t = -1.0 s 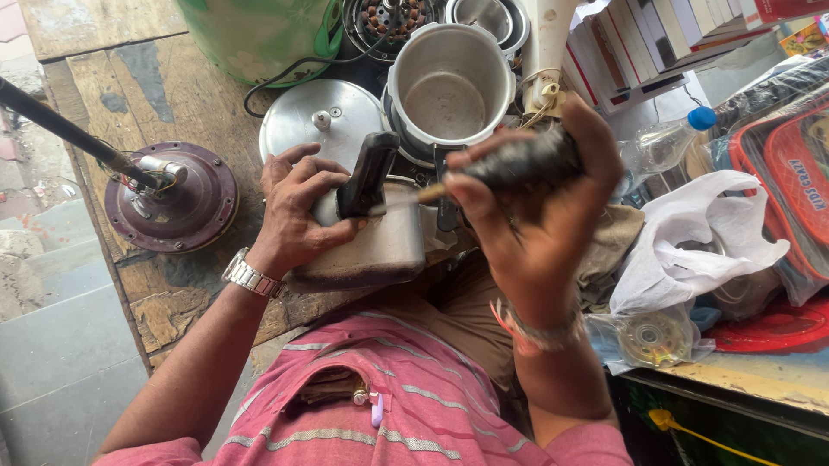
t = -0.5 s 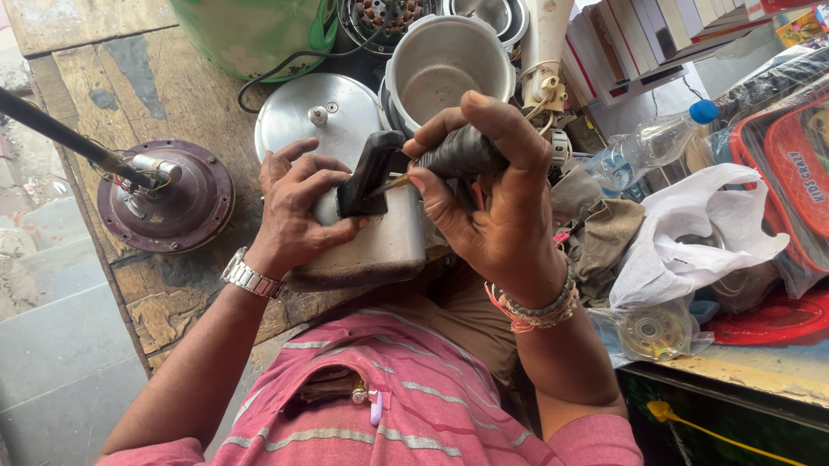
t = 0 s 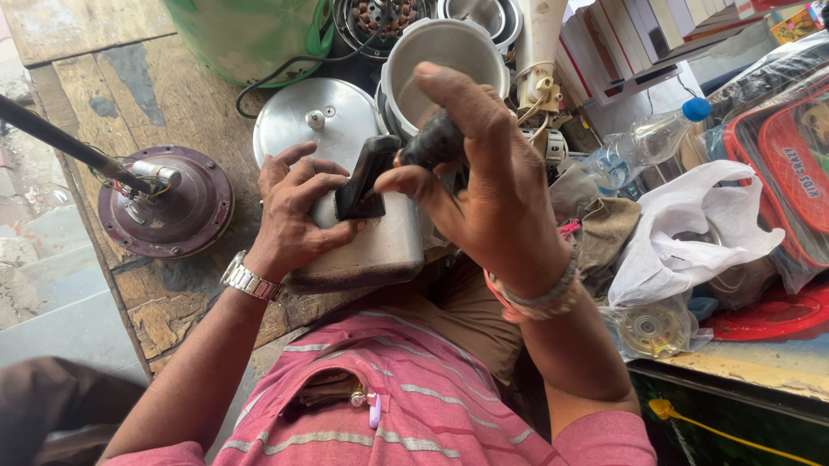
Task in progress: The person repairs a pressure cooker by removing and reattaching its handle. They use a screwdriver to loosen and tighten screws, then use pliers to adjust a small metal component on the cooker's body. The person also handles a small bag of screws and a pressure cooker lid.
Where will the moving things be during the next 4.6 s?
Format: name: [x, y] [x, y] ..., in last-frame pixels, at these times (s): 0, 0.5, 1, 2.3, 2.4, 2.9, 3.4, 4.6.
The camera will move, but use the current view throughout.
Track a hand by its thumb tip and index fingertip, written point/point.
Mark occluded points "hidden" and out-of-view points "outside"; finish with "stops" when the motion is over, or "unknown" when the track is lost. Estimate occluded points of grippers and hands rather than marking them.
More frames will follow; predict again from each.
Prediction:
right hand: [386, 183]/[445, 89] [381, 152]/[410, 55] [368, 167]/[414, 61] [389, 177]/[427, 71] [387, 184]/[431, 75] [380, 182]/[415, 74] [380, 179]/[416, 80] [400, 174]/[420, 71]

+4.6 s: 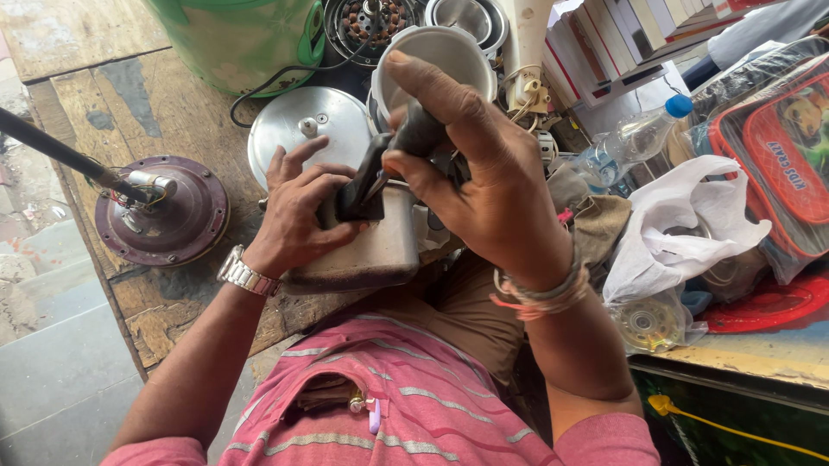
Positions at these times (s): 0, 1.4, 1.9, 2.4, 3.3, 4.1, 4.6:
black-handled screwdriver: [409, 140] [419, 141] [605, 228] [503, 208] [503, 197] stops
black pressure cooker handle: [363, 180] [363, 180] [371, 186] [370, 184] [385, 134] stops
left hand: [362, 229]/[356, 188] [357, 228]/[347, 196] [361, 229]/[354, 191] [364, 228]/[358, 186] [335, 162]/[334, 161] [333, 165]/[331, 163] [337, 163]/[344, 160]
right hand: [393, 173]/[410, 72] [382, 176]/[423, 75] [591, 222]/[641, 214] [493, 212]/[506, 207] [389, 203]/[388, 163] [383, 205]/[382, 162] [383, 222]/[382, 185]

